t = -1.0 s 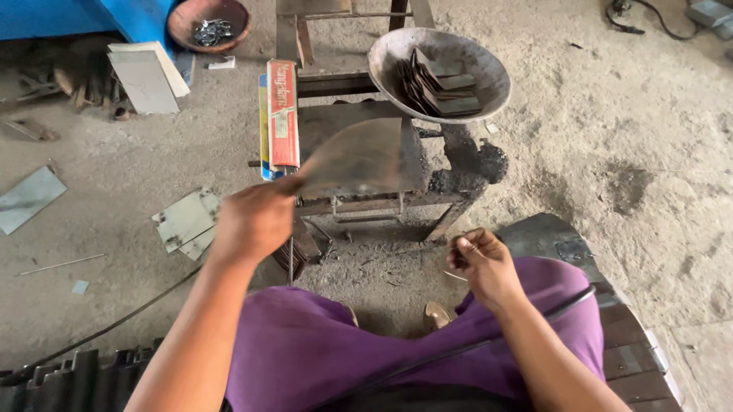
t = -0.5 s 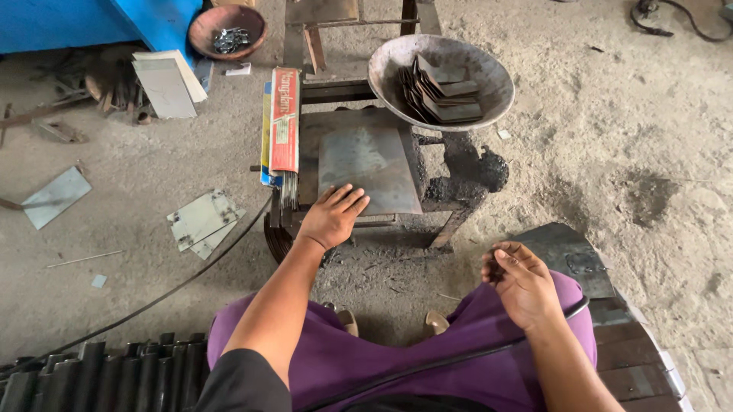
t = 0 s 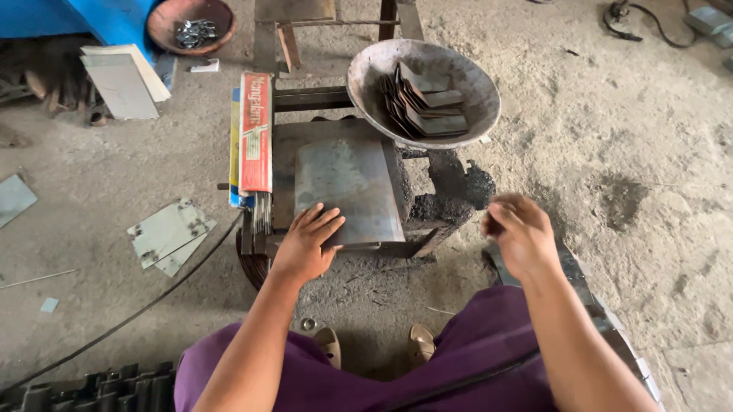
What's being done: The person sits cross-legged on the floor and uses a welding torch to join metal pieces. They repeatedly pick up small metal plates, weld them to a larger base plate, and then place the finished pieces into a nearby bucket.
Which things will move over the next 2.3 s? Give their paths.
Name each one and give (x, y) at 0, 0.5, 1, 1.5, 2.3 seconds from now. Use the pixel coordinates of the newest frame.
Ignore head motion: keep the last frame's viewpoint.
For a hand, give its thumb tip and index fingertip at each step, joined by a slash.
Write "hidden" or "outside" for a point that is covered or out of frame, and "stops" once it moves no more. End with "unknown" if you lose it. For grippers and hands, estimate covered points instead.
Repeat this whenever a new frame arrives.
large curved steel plate: (347, 191) (328, 180) stops
small dark bent metal plate: hidden (434, 92) (416, 81) (413, 129) (293, 196)
left hand: (339, 246)/(342, 219) (312, 216)/(308, 203) (318, 219)/(315, 206) (352, 251)/(358, 246) (299, 233)/(296, 233)
right hand: (494, 207)/(493, 202) (435, 106)/(438, 96) (430, 102)/(423, 67) (435, 144)/(462, 106) (422, 296)/(428, 276)

